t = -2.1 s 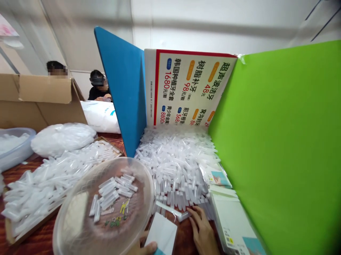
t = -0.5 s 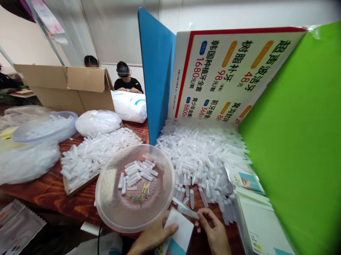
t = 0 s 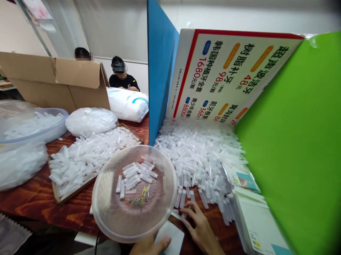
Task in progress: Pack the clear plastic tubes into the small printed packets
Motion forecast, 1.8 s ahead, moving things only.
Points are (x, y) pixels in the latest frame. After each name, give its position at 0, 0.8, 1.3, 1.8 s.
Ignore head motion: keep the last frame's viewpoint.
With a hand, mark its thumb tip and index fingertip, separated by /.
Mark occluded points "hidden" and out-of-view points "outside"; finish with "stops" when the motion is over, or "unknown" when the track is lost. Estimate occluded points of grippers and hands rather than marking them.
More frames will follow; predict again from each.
small printed packet: (169, 239) (176, 245) (180, 240) (177, 233)
left hand: (170, 238)/(168, 221) (172, 217)/(180, 226) (174, 226)/(179, 236) (174, 228)/(176, 217)
right hand: (184, 214)/(181, 210) (188, 219)/(183, 222) (183, 225)/(187, 231) (144, 182)/(142, 184)

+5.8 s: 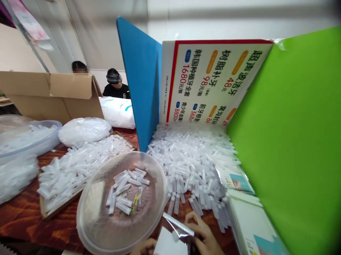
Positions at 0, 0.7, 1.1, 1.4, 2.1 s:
small printed packet: (173, 242) (179, 242) (176, 245) (173, 244) (162, 243)
right hand: (187, 229)/(181, 233) (192, 213)/(190, 215) (193, 228)/(190, 228) (191, 219)/(188, 221) unknown

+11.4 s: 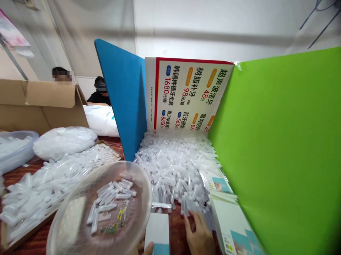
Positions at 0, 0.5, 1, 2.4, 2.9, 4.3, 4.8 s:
small printed packet: (157, 235) (159, 245) outside hidden outside outside hidden
left hand: (153, 238)/(156, 230) outside/(158, 248) outside unknown
right hand: (183, 217)/(182, 214) (181, 213)/(177, 205) (179, 231)/(177, 226) (132, 207)/(133, 211) (134, 192)/(127, 190) outside outside/(237, 245)

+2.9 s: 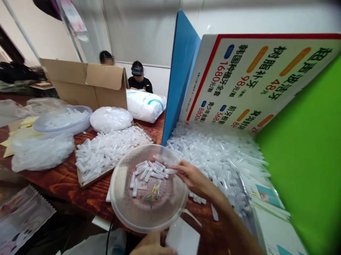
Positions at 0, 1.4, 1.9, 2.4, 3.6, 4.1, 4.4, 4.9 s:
small printed packet: (183, 239) outside hidden hidden hidden hidden hidden hidden
small printed packet: (273, 235) (273, 235) (290, 252) (215, 234) (201, 237) (196, 249) hidden hidden
left hand: outside/(182, 234) (203, 230)/(199, 227) (203, 232)/(201, 232) (203, 218)/(207, 219) (205, 240)/(198, 238) (192, 234)/(193, 242) (182, 251)/(185, 243) unknown
right hand: (176, 176)/(169, 172) outside outside outside (217, 222)/(214, 225) (216, 235)/(211, 231) (198, 207)/(198, 216) (132, 183)/(134, 185)

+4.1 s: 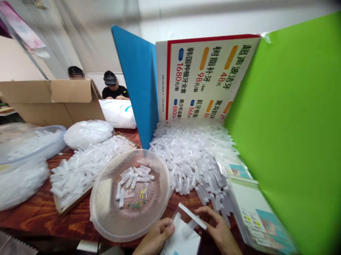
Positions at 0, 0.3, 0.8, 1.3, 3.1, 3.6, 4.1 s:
small printed packet: (258, 215) (258, 215) (258, 215) (258, 215) (258, 215) (259, 216) (188, 202)
left hand: (173, 225)/(179, 233) (166, 244)/(173, 236) unknown
right hand: (196, 219)/(194, 217) (175, 198)/(177, 206) (114, 194)/(117, 195) (190, 200)/(194, 201) unknown

